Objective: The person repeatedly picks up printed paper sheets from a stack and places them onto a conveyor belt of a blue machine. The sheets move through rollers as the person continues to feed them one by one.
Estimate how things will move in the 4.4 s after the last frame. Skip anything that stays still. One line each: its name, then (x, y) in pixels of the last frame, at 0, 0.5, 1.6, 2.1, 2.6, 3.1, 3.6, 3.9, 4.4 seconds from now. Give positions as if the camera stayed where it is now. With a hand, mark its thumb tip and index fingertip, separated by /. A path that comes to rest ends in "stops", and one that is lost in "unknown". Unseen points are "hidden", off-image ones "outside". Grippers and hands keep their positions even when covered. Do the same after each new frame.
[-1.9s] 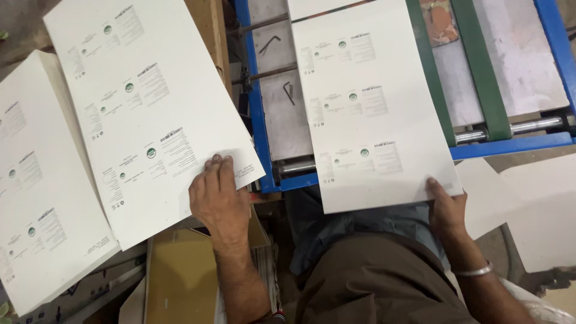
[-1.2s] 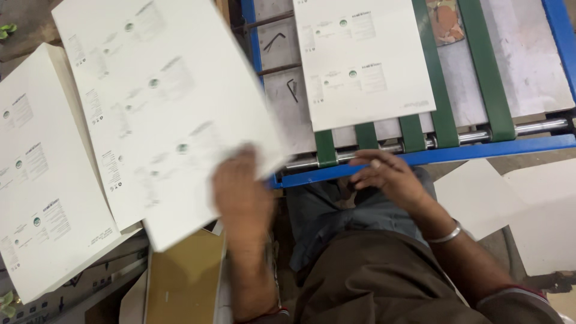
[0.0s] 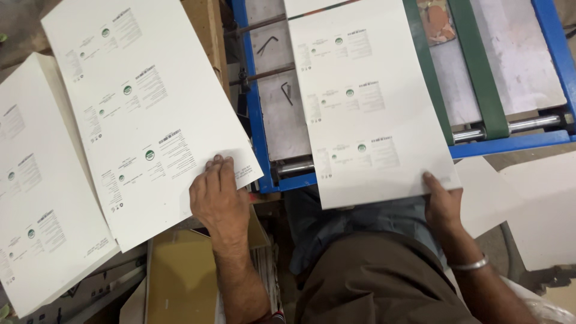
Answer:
white printed paper sheet: (367, 101) (363, 49) hidden hidden hidden hidden hidden hidden hidden
white printed paper sheet: (147, 96) (147, 94) (370, 105) (368, 78) (374, 39) (374, 39) (374, 39) hidden hidden
white printed paper sheet: hidden hidden (141, 95) (150, 95) (180, 99) (347, 69) (377, 104) (371, 76) (358, 26)
left hand: (227, 178)/(228, 160) (204, 185)/(201, 156) (227, 177)/(225, 161) (235, 178)/(233, 160) (279, 185)/(274, 156) (259, 173)/(232, 150) (232, 172)/(226, 150) (233, 173)/(228, 154) (227, 194)/(219, 168)
right hand: (427, 175)/(434, 167) (399, 150)/(389, 148) (436, 184)/(437, 176) (426, 142)/(429, 132) (371, 166)/(354, 155) (426, 133)/(434, 122) (439, 185)/(442, 177) (428, 147)/(432, 140) (405, 140)/(398, 135)

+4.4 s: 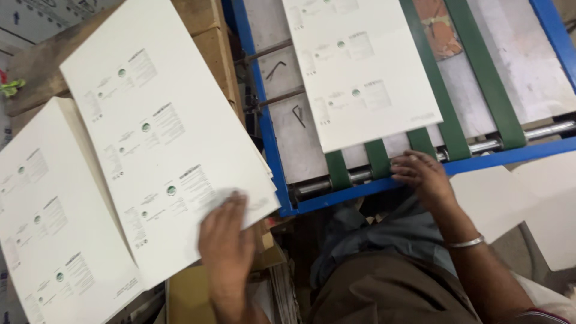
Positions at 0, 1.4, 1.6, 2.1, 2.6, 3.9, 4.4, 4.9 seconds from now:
white printed paper sheet: (167, 135) (370, 97) (364, 77) (354, 52) hidden hidden hidden hidden
white printed paper sheet: hidden (164, 127) (167, 129) (190, 130) (361, 76) (367, 64) stops
white printed paper sheet: hidden hidden hidden (128, 179) (128, 179) (198, 134) (344, 83) (380, 118)
left hand: (246, 224)/(236, 200) (231, 210)/(230, 197) (235, 212)/(232, 197) (265, 211)/(260, 200) (252, 200)/(235, 180) (302, 213)/(295, 190) (252, 198)/(232, 178) (247, 203)/(242, 188)
right hand: (413, 157)/(406, 152) (432, 161)/(437, 155) (423, 133)/(422, 130) (358, 183)/(342, 172) (433, 130)/(444, 121) (361, 190)/(342, 178) (429, 133)/(428, 126) (448, 192)/(446, 184)

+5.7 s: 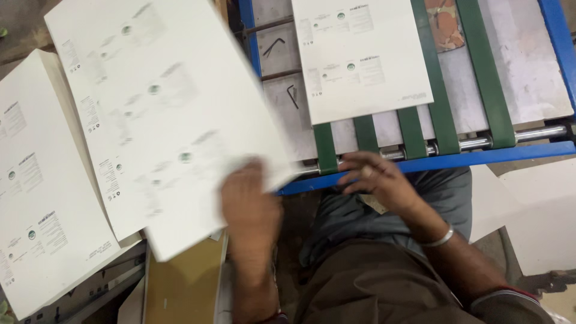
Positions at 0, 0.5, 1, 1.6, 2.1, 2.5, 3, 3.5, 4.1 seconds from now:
white printed paper sheet: (176, 97) (368, 52) (376, 96) (374, 29) (374, 29) hidden hidden hidden hidden
white printed paper sheet: (101, 144) (101, 144) (101, 144) (152, 86) (257, 62) (376, 54) (367, 78) (372, 19) (372, 19)
white printed paper sheet: hidden hidden hidden hidden (144, 85) (144, 85) (144, 85) (147, 95) (283, 68)
left hand: (263, 191)/(259, 164) (258, 167)/(239, 141) (234, 167)/(237, 155) (210, 179)/(206, 157) (340, 192)/(319, 161) (235, 171)/(229, 151) (232, 177)/(229, 157) (227, 190)/(221, 165) (302, 184)/(283, 160)
right hand: (365, 171)/(349, 159) (434, 122)/(444, 110) (439, 184)/(442, 177) (414, 137)/(406, 135) (362, 149)/(358, 139) (443, 131)/(452, 117) (439, 163)/(441, 158) (403, 150)/(393, 147) (386, 135)/(379, 132)

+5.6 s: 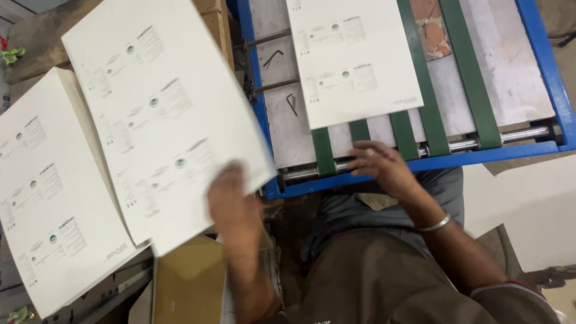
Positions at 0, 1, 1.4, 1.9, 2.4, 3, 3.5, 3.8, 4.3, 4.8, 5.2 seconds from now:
white printed paper sheet: (173, 108) (367, 104) (358, 70) (354, 26) (354, 26) (354, 26) hidden hidden hidden hidden hidden
white printed paper sheet: hidden (163, 102) (161, 105) (182, 104) (315, 67) (361, 90) (346, 36) (346, 36) (346, 36) hidden hidden
white printed paper sheet: hidden hidden hidden (156, 103) (156, 103) (156, 103) (160, 102) (200, 97) (314, 75) (368, 97) (359, 65)
left hand: (249, 188)/(241, 167) (240, 179)/(239, 161) (242, 183)/(240, 163) (273, 186)/(267, 159) (253, 178)/(234, 156) (238, 180)/(238, 164) (217, 187)/(213, 168) (305, 180)/(298, 154) (255, 174)/(231, 152) (237, 180)/(235, 163) (240, 188)/(238, 168)
right hand: (368, 151)/(356, 145) (432, 175)/(436, 167) (418, 131)/(422, 129) (355, 164)/(340, 156) (411, 121)/(411, 114) (431, 167)/(432, 161) (399, 134)/(391, 132) (345, 167)/(329, 156) (419, 122)/(418, 114) (439, 172)/(438, 166) (421, 126)/(417, 125)

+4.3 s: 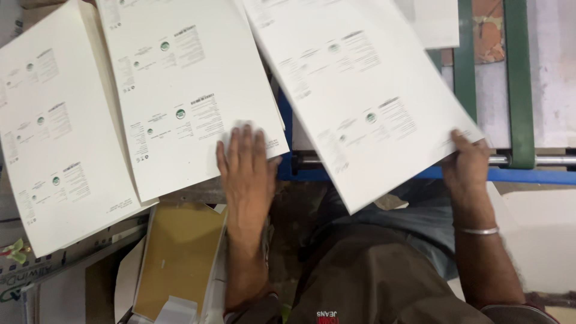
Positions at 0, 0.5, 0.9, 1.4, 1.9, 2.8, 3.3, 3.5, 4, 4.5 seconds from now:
white printed paper sheet: (353, 61) (405, 94) (402, 59) (398, 18) hidden hidden hidden hidden hidden hidden
white printed paper sheet: (184, 61) (184, 61) (193, 68) (241, 64) (412, 48) (405, 50) (429, 13) (429, 13) hidden hidden
white printed paper sheet: hidden hidden hidden (141, 90) (141, 90) (191, 61) (265, 66) (311, 68) (410, 91) (404, 64)
white printed paper sheet: hidden hidden hidden hidden hidden hidden (197, 54) (197, 54) (197, 54) (220, 24)
left hand: (278, 158)/(258, 131) (259, 161)/(261, 143) (260, 169)/(262, 148) (335, 175)/(328, 148) (268, 155)/(260, 134) (252, 165)/(253, 143) (362, 186)/(356, 156) (311, 167)/(295, 138) (257, 152)/(260, 137) (263, 158)/(261, 138)
right hand: (456, 130)/(456, 121) (463, 185)/(463, 178) (454, 134)/(450, 133) (365, 179)/(345, 160) (462, 131)/(467, 123) (439, 133)/(430, 131) (367, 159)/(358, 146) (426, 135)/(424, 131) (470, 176)/(473, 168) (456, 142)/(456, 140)

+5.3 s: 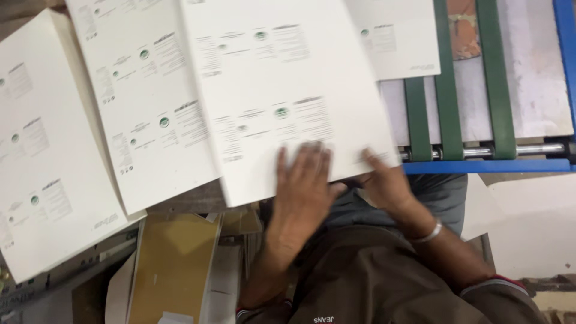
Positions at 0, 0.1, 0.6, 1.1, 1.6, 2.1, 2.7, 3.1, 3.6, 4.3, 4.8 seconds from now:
white printed paper sheet: (284, 59) (317, 53) (400, 87) (397, 63) (420, 15) (420, 15) hidden hidden hidden hidden hidden
white printed paper sheet: (153, 70) (153, 70) (153, 70) (191, 65) (210, 75) (369, 54) (390, 96) (389, 51) (395, 17) hidden hidden
white printed paper sheet: hidden hidden hidden hidden (177, 68) (177, 68) (177, 68) (182, 74) (262, 67) (401, 94) (389, 67)
white printed paper sheet: hidden hidden hidden hidden hidden hidden hidden hidden (149, 74) (149, 74) (181, 68)
left hand: (343, 184)/(326, 150) (309, 170)/(287, 141) (256, 161)/(255, 146) (261, 173)/(260, 151) (292, 177)/(289, 159) (263, 162)/(252, 137) (264, 159)/(254, 141) (261, 176)/(253, 149) (365, 195)/(349, 155) (257, 162)/(254, 142) (258, 169)/(255, 145)
right hand: (366, 152)/(360, 138) (402, 139)/(404, 127) (450, 172)/(456, 162) (439, 138)/(444, 132) (363, 170)/(348, 156) (447, 125)/(455, 120) (444, 177)/(449, 169) (426, 135)/(417, 133) (356, 164)/(346, 144) (453, 173)/(457, 166) (438, 137)/(446, 133)

